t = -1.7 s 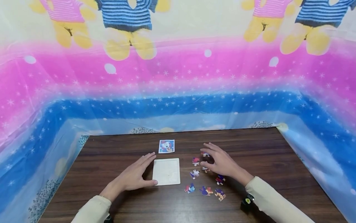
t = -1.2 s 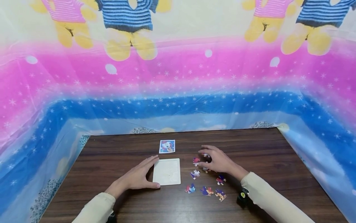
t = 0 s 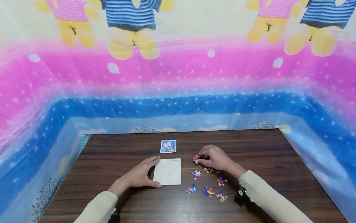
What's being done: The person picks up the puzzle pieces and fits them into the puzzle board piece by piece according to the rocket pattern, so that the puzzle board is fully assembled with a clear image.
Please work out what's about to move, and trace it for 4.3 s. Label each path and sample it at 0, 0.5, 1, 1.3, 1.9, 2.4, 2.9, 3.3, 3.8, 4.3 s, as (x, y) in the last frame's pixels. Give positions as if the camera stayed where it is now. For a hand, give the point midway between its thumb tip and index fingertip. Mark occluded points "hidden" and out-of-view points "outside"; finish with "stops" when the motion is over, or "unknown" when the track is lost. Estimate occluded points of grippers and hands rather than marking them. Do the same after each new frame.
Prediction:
pink-red corner puzzle piece: (196, 159) (189, 156) (178, 158) (170, 160) (164, 164) (163, 165) stops
right hand: (193, 156) (187, 154) (177, 156) (170, 158) (164, 161) (162, 162) (160, 162) (167, 158) (190, 150) (206, 149)

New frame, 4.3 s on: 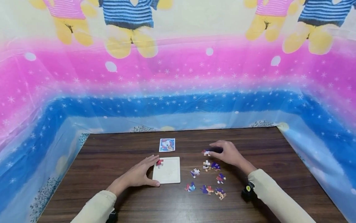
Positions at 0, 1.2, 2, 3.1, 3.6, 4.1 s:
pink, white and navy puzzle piece: (207, 153) (206, 151) (181, 156) (167, 161) stops
right hand: (204, 147) (203, 150) (179, 154) (166, 160) (165, 160) (172, 154)

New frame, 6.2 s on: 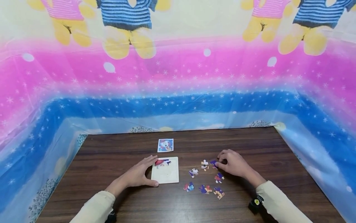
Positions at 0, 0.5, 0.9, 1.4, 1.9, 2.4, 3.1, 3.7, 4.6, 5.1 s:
purple corner puzzle piece: (214, 164) (215, 165) (215, 164) (207, 158) (189, 159) (177, 161) (173, 162) stops
right hand: (211, 162) (210, 161) (210, 162) (203, 155) (186, 156) (174, 158) (170, 159) (170, 160) (173, 158) (184, 162)

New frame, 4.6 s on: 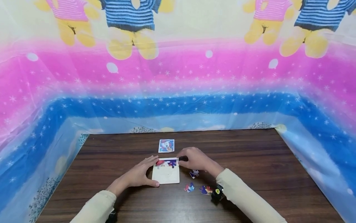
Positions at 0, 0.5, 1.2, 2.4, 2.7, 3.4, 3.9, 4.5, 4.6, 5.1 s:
white and lavender puzzle piece: (194, 173) (194, 173) (194, 173) (187, 168) (180, 165) (162, 168) (160, 168) stops
right hand: (174, 158) (185, 162) (190, 169) (184, 164) (176, 163) (160, 165) stops

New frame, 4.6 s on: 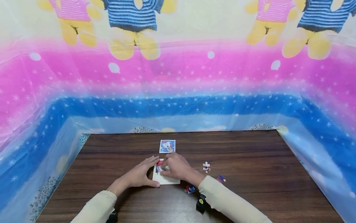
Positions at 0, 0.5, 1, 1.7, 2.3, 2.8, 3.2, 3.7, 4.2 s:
white and orange puzzle piece: (206, 167) (206, 167) (206, 167) (206, 167) (207, 166) (207, 166) (207, 166) (198, 162) (180, 165)
right hand: (158, 168) (158, 167) (170, 161) (198, 159) (203, 163) (203, 165) (203, 165) (194, 161) (179, 163)

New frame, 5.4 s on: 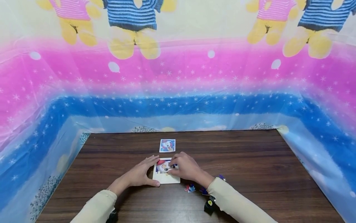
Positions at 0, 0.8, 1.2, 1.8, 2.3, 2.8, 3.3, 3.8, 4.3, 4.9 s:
red and purple puzzle piece: (222, 177) (222, 177) (222, 177) (222, 177) (222, 177) (221, 179) (219, 177) (219, 175) (217, 173) (197, 169)
right hand: (165, 167) (164, 165) (172, 160) (196, 161) (210, 168) (214, 174) (215, 173) (214, 173) (213, 171) (194, 167)

